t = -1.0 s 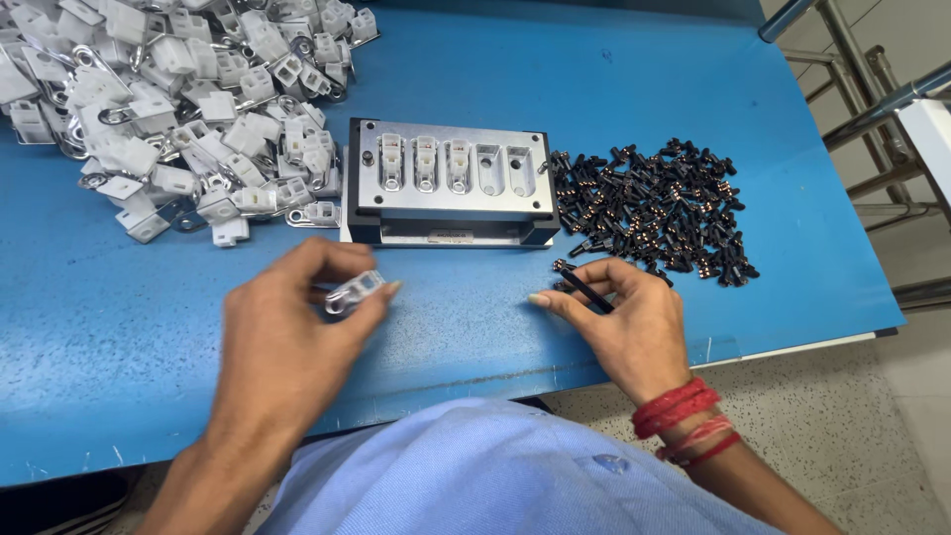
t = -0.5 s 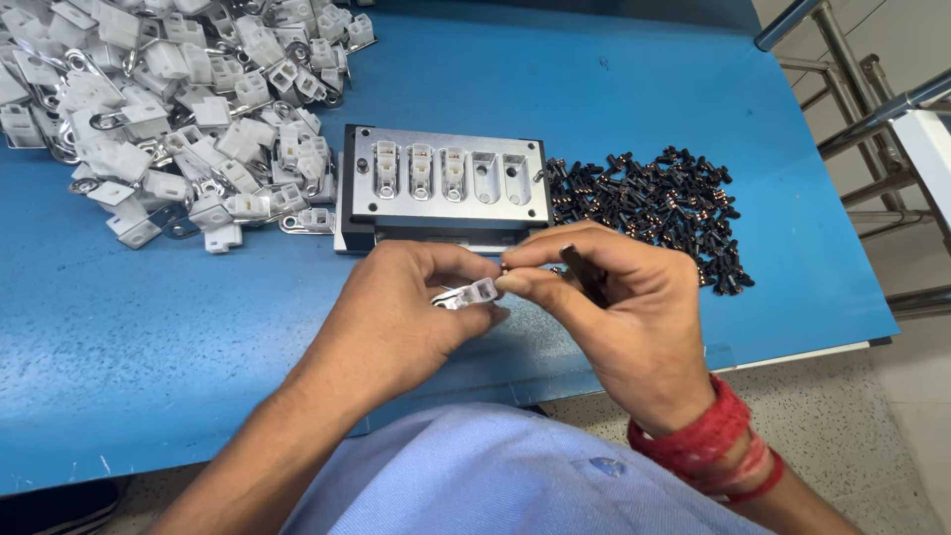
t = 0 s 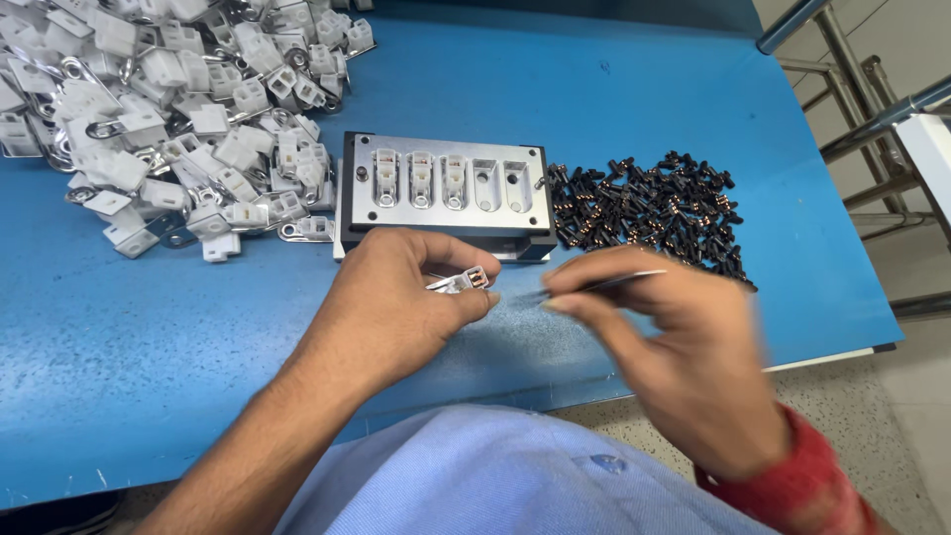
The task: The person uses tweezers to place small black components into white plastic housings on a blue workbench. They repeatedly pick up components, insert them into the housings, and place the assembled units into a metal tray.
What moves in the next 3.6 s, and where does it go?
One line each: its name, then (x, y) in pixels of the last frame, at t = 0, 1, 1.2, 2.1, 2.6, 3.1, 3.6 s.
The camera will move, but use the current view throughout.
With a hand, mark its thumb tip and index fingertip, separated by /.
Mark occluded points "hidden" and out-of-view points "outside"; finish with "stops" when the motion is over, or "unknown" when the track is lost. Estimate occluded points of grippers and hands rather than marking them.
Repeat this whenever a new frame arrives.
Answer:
black tweezers: (597, 285) (635, 246) (625, 236) (594, 282) (538, 347) (483, 231) (590, 283)
white plastic housing with metal lug: (461, 281) (483, 246) (489, 228) (498, 186) (480, 175) stops
white plastic housing with metal lug: (306, 229) (306, 229) (306, 229) (306, 229) (306, 229) (354, 266) (456, 278)
small black component with copper spring: hidden (562, 276) (562, 276) (569, 278) (545, 277) (516, 275) (477, 272)
left hand: (491, 300)/(487, 270) (508, 272)/(519, 240) (506, 252)/(514, 221) (496, 178)/(474, 155) (312, 234)/(299, 192) (371, 282)/(359, 256) (491, 286)/(492, 251)
right hand: (539, 300)/(533, 272) (581, 265)/(577, 223) (578, 250)/(571, 209) (564, 289)/(576, 282) (503, 362)/(504, 348) (440, 264)/(430, 249) (560, 308)/(554, 285)

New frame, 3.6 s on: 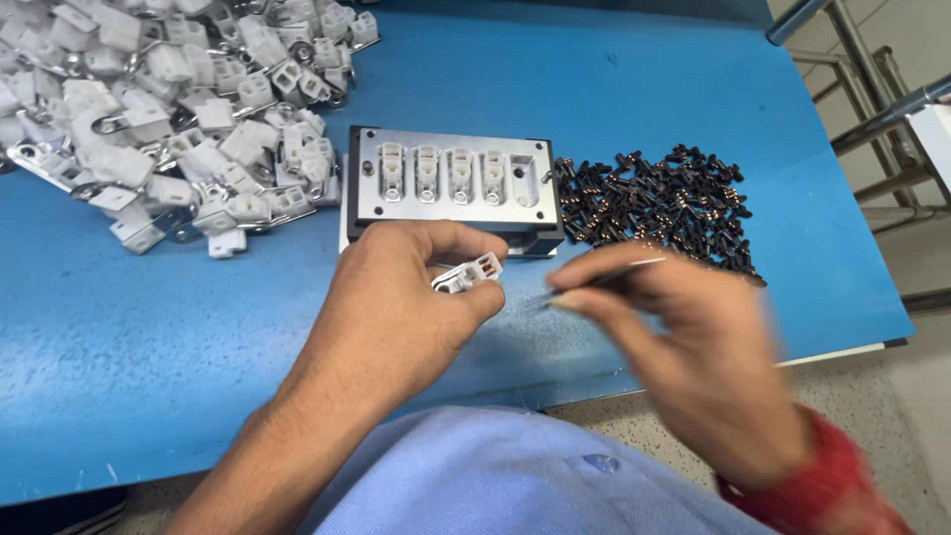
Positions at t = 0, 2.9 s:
black tweezers: (602, 279) (645, 288)
right hand: (571, 304)/(565, 281) (637, 302)/(603, 302)

